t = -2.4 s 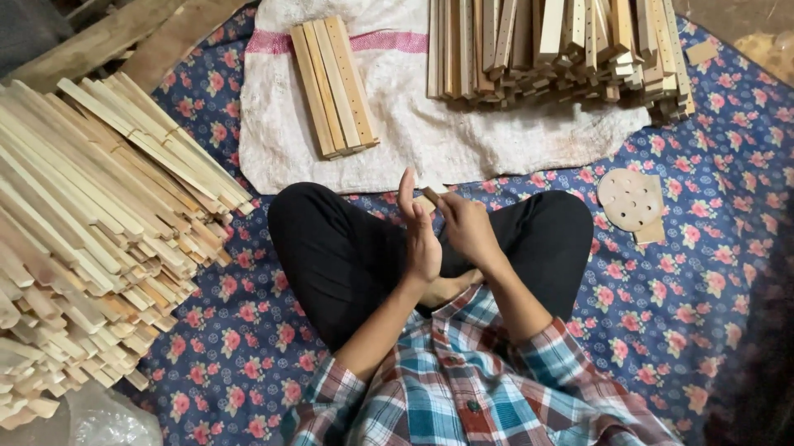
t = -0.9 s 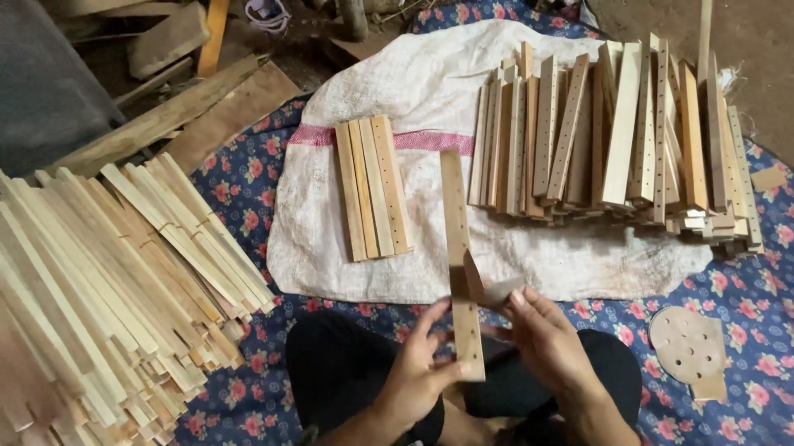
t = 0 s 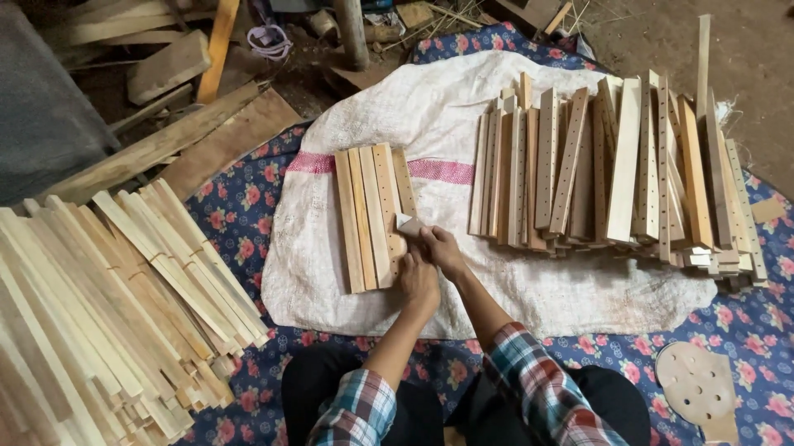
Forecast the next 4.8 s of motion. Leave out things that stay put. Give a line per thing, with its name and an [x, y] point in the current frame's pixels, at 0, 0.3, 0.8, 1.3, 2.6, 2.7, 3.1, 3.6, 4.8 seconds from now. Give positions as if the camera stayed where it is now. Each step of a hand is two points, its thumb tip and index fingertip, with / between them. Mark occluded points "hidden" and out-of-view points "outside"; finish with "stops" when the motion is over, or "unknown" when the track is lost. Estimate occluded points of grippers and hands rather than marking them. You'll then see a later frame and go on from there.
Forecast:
pale wooden slat with drilled holes: [547, 159] [547, 159] [547, 159] [542, 168] [506, 375] [491, 406] [456, 398] [453, 396] [454, 402]
small folded piece of sandpaper: [409, 227] [406, 228] [491, 240] [562, 245] [503, 370] [497, 381] [463, 382] [468, 376] [444, 365]
left hand: [427, 277]/[414, 243] [425, 268]/[419, 245] [466, 259]/[466, 258] [535, 244]/[532, 240] [466, 388]/[456, 354] [455, 417]/[450, 377] [400, 378]/[425, 357] [377, 380]/[416, 351] [417, 379]/[440, 357]
right hand: [420, 229]/[417, 237] [412, 231]/[410, 237] [502, 247]/[490, 245] [563, 254]/[548, 255] [510, 390]/[506, 359] [485, 410]/[479, 379] [444, 405]/[433, 403] [458, 388]/[448, 366] [463, 375]/[451, 357]

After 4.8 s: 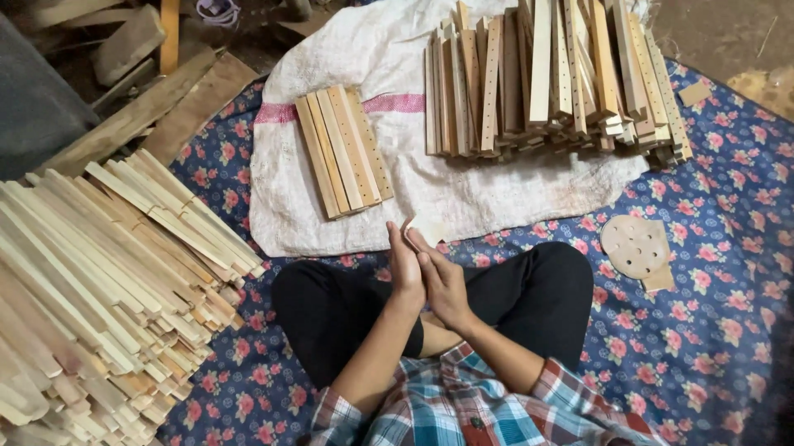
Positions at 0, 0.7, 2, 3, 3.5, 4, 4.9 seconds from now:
small folded piece of sandpaper: [419, 232] [402, 242] [447, 233] [406, 242] [424, 233] [448, 231] [423, 233]
left hand: [389, 221]/[410, 215] [377, 242]/[398, 236] [365, 234]/[391, 226] [370, 237]/[390, 230] [362, 240]/[386, 233] [387, 235]/[388, 232] [407, 253]/[400, 242]
right hand: [434, 235]/[425, 227] [402, 270]/[389, 257] [439, 236]/[433, 231] [404, 268]/[393, 251] [421, 249]/[415, 237] [448, 237]/[442, 229] [432, 253]/[424, 243]

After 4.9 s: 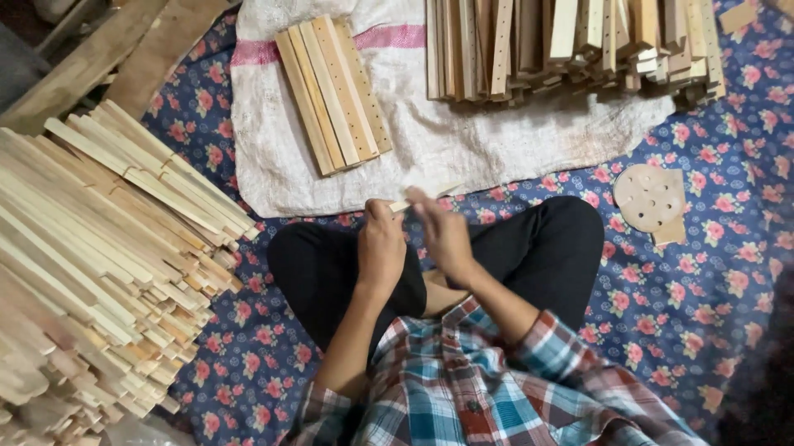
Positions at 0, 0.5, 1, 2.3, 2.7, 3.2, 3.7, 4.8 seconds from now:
small folded piece of sandpaper: [418, 193] [391, 209] [433, 187] [484, 172] [440, 180] [438, 173] [427, 179] [440, 171]
left hand: [401, 217]/[393, 205] [397, 217]/[390, 209] [395, 221]/[388, 212] [410, 214]/[399, 200] [398, 225]/[371, 170] stops
right hand: [427, 215]/[419, 204] [432, 228]/[427, 218] [434, 202]/[423, 189] [488, 171]/[485, 170] [442, 182]/[437, 172] [439, 180]/[434, 171] [424, 187]/[416, 175] [444, 177]/[437, 165]

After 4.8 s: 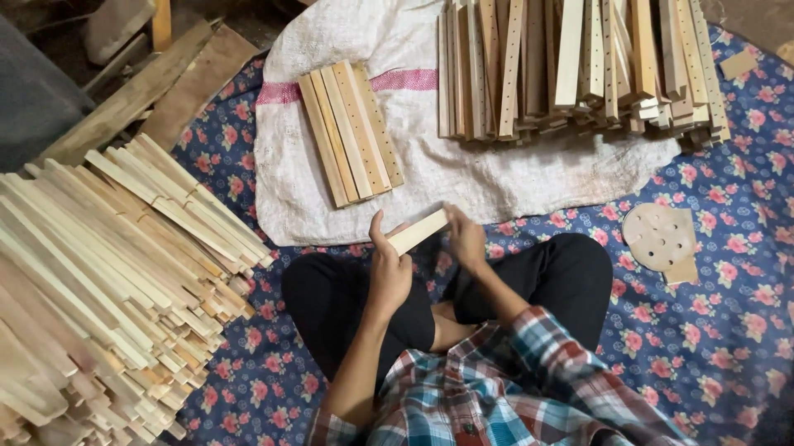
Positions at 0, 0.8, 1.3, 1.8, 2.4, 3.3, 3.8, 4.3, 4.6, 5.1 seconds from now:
pale wooden slat with drilled holes: [419, 232] [421, 229] [436, 230] [430, 238] [444, 226] [437, 227] [434, 230] [431, 245] [436, 247] [434, 259]
small folded piece of sandpaper: [447, 209] [456, 208] [481, 202] [446, 213] [422, 229] [454, 208] [453, 206] [450, 206] [428, 237] [456, 270]
left hand: [403, 260]/[380, 211] [409, 261]/[383, 214] [410, 257]/[399, 221] [414, 249]/[412, 241] [417, 258]/[414, 244] [413, 259]/[413, 248] [414, 253]/[408, 234] [402, 260]/[409, 247] [399, 265]/[406, 252] [415, 286]/[414, 268]
right hand: [450, 215]/[444, 203] [458, 213]/[457, 210] [488, 199]/[483, 207] [450, 221]/[442, 208] [430, 244]/[416, 238] [458, 224]/[454, 206] [458, 213]/[455, 202] [450, 213]/[447, 208] [437, 258]/[422, 246] [481, 269]/[469, 261]

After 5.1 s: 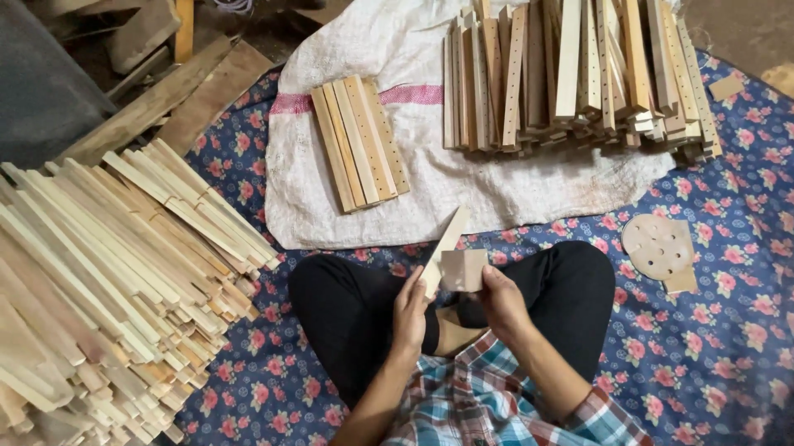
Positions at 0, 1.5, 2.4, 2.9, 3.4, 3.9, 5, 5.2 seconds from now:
pale wooden slat with drilled holes: [443, 253] [387, 113] [387, 116] [386, 113] [385, 121] stops
light brown wooden slat with drilled holes: [494, 77] [494, 77] [494, 77] [494, 77] [496, 73] [509, 82] [453, 218] [450, 217]
small folded piece of sandpaper: [463, 270] [397, 148] [396, 150] [393, 146] [519, 135] [511, 151] [611, 204] [611, 204]
round sanding disc with holes: [658, 247] [658, 247] [658, 247] [658, 247] [658, 247] [658, 247] [651, 231] [658, 242]
left hand: [423, 283]/[421, 266] [420, 181]/[401, 164] [402, 185]/[404, 174] [402, 184]/[403, 172] [500, 148]/[498, 142] [498, 153]/[491, 144] [436, 236]/[434, 231] [433, 238]/[433, 231]
right hand: [488, 269]/[476, 261] [405, 143]/[401, 148] [405, 144]/[401, 151] [403, 140]/[403, 144] [533, 138]/[522, 136] [522, 153]/[506, 159] [660, 233]/[680, 237] [654, 249]/[680, 258]

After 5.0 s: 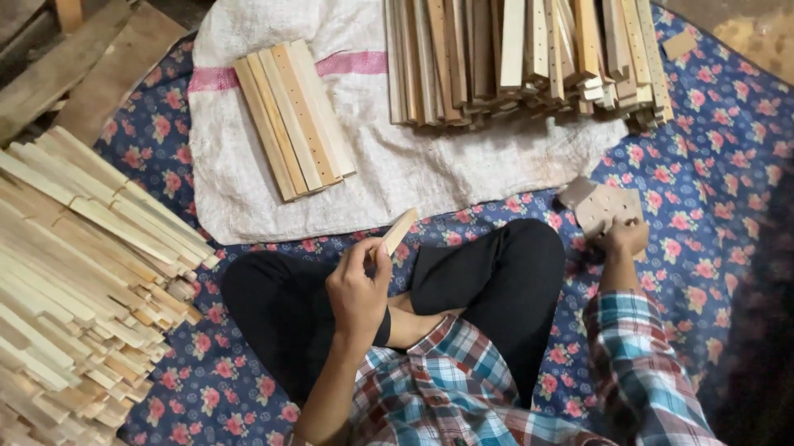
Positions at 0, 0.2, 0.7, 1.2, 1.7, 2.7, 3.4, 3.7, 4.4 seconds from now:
light brown wooden slat with drilled holes: [395, 235] [391, 236] [380, 239] [374, 232] [364, 237] [376, 233] [368, 228] [373, 229] [375, 228]
round sanding disc with holes: [608, 213] [614, 225] [655, 239] [356, 253] [390, 230] [378, 238] [410, 216] [393, 227] [368, 243]
left hand: [382, 246]/[380, 240] [379, 249]/[378, 242] [366, 251]/[369, 241] [332, 235]/[343, 213] [323, 234]/[337, 213] [320, 230]/[338, 209] [312, 224]/[332, 204] stops
right hand: [617, 214]/[635, 217] [610, 232]/[634, 240] [687, 224]/[661, 241] [368, 267]/[348, 232] [397, 253]/[389, 215] [375, 253]/[366, 220] [414, 220]/[406, 201] [393, 214]/[393, 202] [372, 254]/[348, 226]

